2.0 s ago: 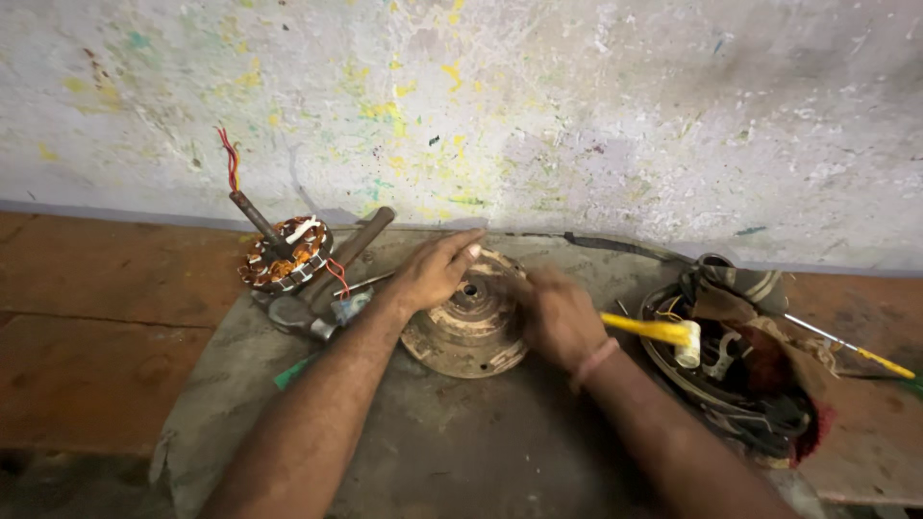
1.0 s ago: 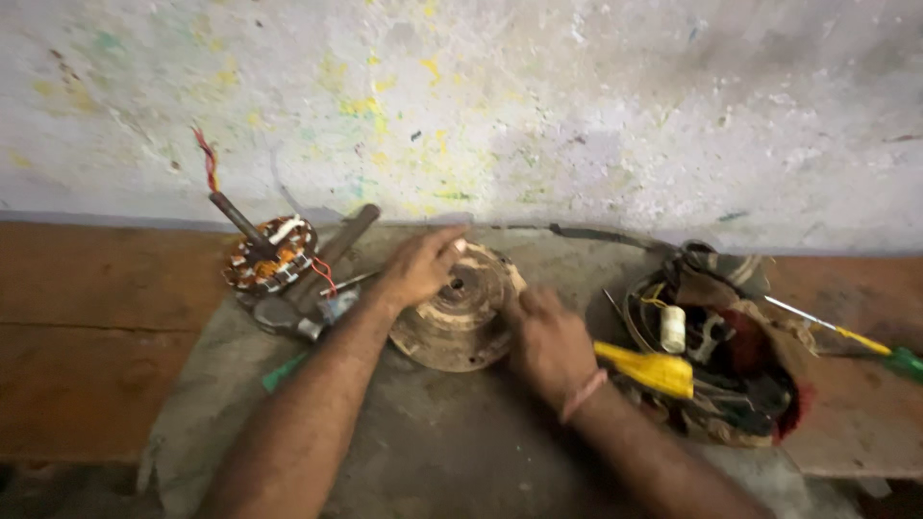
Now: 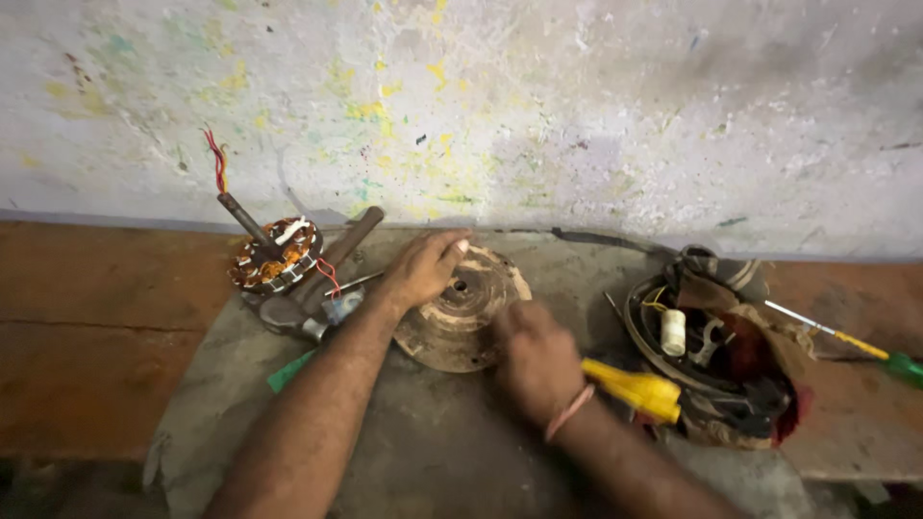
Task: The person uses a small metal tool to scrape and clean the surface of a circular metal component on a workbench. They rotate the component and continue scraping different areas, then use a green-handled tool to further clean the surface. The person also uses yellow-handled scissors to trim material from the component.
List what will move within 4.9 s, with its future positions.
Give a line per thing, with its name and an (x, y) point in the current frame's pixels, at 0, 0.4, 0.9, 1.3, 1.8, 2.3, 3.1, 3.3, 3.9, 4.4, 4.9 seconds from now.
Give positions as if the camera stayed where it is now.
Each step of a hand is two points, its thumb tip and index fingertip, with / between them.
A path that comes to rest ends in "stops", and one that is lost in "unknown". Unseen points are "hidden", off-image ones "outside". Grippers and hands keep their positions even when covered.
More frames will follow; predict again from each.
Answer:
yellow-handled scissors: (594, 371) (581, 381) (573, 382) (589, 284) (585, 274) (607, 297) (610, 288) (609, 289) (599, 268) (614, 301) (598, 276)
right hand: (503, 339)/(494, 313) (500, 337)/(487, 312) (488, 387)/(473, 348) (504, 300)/(496, 275) (513, 277)/(498, 268) (515, 297)/(498, 274) (523, 303)/(515, 286) (521, 290)/(513, 280) (525, 299)/(514, 275) (517, 297)/(508, 279) (514, 289)/(509, 275)

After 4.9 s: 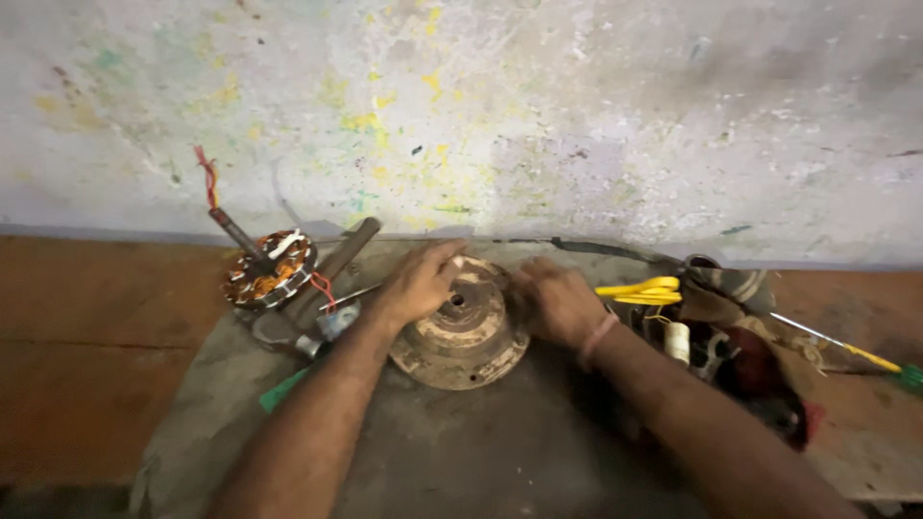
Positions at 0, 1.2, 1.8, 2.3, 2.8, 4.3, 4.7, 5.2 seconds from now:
round metal fan motor cover: (459, 323) (462, 321) (463, 326) (464, 324) (460, 322) (465, 327) (490, 344) (461, 327)
yellow-handled scissors: (606, 291) (597, 299) (595, 284) (593, 289) (607, 329) (590, 391) (604, 420) (372, 374)
left hand: (461, 263)/(466, 239) (457, 262)/(466, 239) (458, 262)/(468, 240) (458, 259)/(466, 238) (456, 262)/(467, 237) (455, 264)/(467, 244) (498, 284)/(497, 254) (399, 322)/(399, 313)
right hand: (520, 304)/(515, 290) (515, 316)/(489, 287) (508, 315)/(493, 294) (510, 316)/(492, 296) (516, 327)/(489, 306) (486, 396)/(475, 372) (591, 295)/(594, 277) (531, 301)/(545, 287)

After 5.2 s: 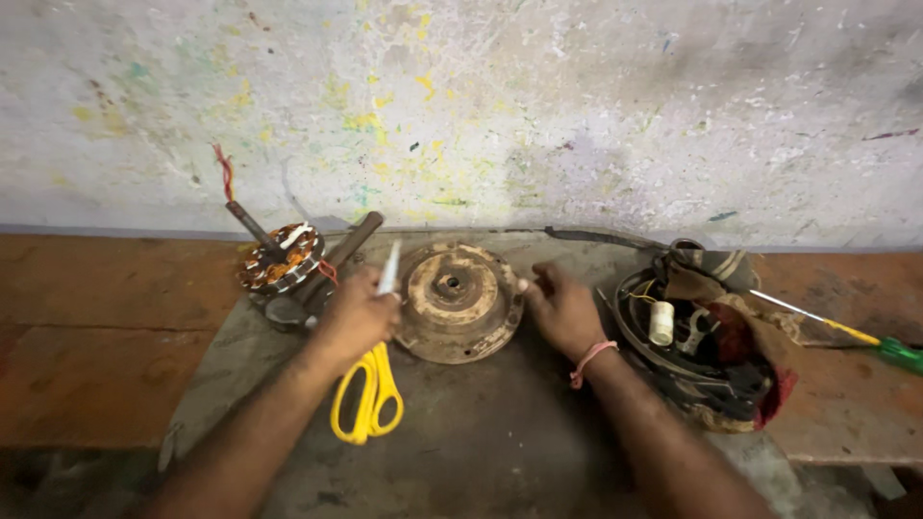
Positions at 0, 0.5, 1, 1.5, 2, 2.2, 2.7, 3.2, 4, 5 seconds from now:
yellow-handled scissors: (376, 346) (391, 330) (519, 291) (417, 247) (418, 245) (434, 230) (429, 248) (427, 236) (425, 231) (433, 235)
left hand: (400, 299)/(400, 292) (407, 281)/(396, 273) (535, 241)/(527, 239) (492, 278)/(487, 279) (487, 291)/(479, 288) (496, 274)/(490, 273) (491, 286)/(483, 286) (488, 277)/(479, 278) (493, 279)/(485, 277) (488, 293)/(478, 290)
right hand: (522, 280)/(537, 268) (510, 304)/(522, 299) (579, 258)/(540, 273) (544, 268)/(532, 286) (531, 286)/(531, 288) stops

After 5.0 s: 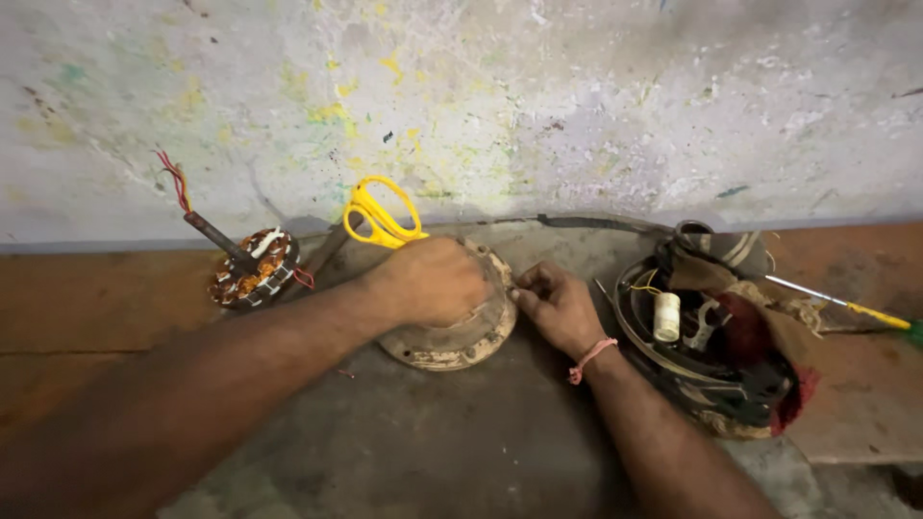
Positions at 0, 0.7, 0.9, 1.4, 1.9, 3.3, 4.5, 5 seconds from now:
round metal fan motor cover: (450, 317) (445, 314) (445, 309) (440, 313) (442, 311) (449, 299) (439, 274) (414, 284)
yellow-handled scissors: (404, 238) (394, 233) (401, 222) (378, 244) hidden (543, 315) (549, 308) (551, 310)
left hand: (469, 296)/(458, 293) (464, 296)/(454, 290) (471, 275)/(466, 272) (458, 295)/(453, 291) (455, 279)/(453, 276) (394, 280)/(369, 269) (446, 224)/(422, 200) (384, 233)/(391, 229)
right hand: (517, 291)/(521, 283) (517, 292)/(522, 285) (515, 291)/(520, 283) (513, 292)/(520, 286) (516, 290)/(517, 282) (533, 276)/(525, 292) (550, 255)/(533, 260) (550, 256)/(537, 247)

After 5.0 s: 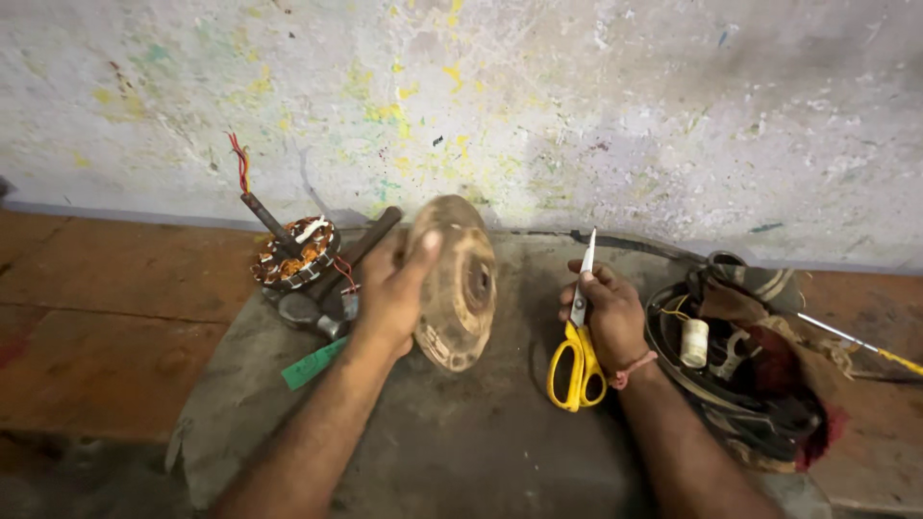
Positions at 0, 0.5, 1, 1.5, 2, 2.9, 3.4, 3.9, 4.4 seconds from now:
round metal fan motor cover: (454, 284) (484, 274) (495, 279) (499, 287) (496, 279) (487, 280) (485, 282) (495, 280) (488, 275)
yellow-handled scissors: (578, 326) (656, 322) (630, 316) (631, 348) (610, 355) (612, 326) (616, 338) (618, 339) (597, 367)
left hand: (435, 232)/(436, 229) (482, 174)/(497, 211) (520, 205)/(510, 235) (507, 210)/(514, 236) (501, 213)/(511, 233) (482, 209)/(495, 228) (490, 207)/(499, 227) (493, 212)/(502, 234) (484, 212)/(496, 227)
right hand: (584, 273)/(570, 263) (569, 254)/(559, 242) (552, 241)/(546, 226) (548, 257)/(540, 243) (544, 285)/(531, 241) (530, 286)/(517, 252) (542, 262)/(527, 239) (537, 265)/(525, 246) (508, 294)/(502, 268)

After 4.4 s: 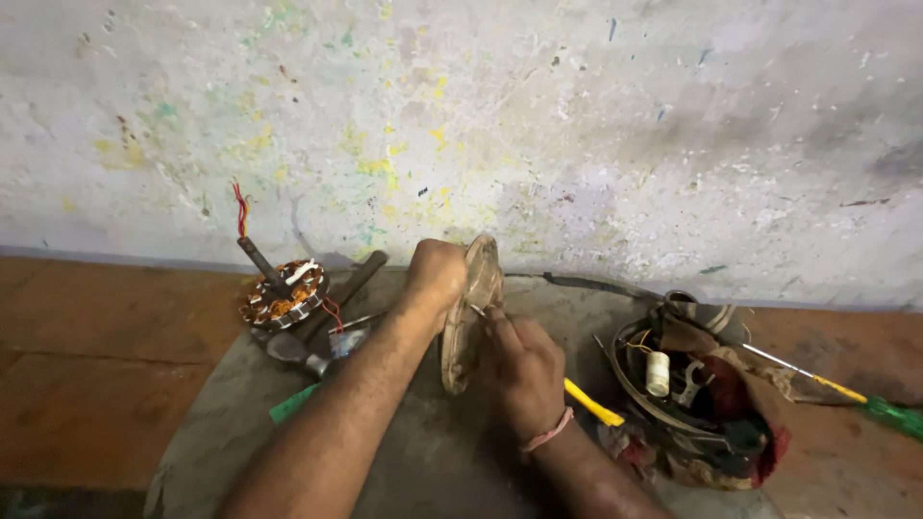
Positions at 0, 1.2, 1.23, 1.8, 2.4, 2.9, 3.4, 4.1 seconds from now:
yellow-handled scissors: (574, 391) (589, 381) (591, 372) (587, 378) (591, 359) (589, 369) (580, 390) (584, 389)
right hand: (494, 327)/(489, 305) (505, 328)/(503, 308) (507, 327)/(505, 304) (515, 323)/(504, 298) (520, 309)/(509, 295) (519, 302)/(505, 282) (502, 332)/(503, 326) (504, 327)/(499, 310)

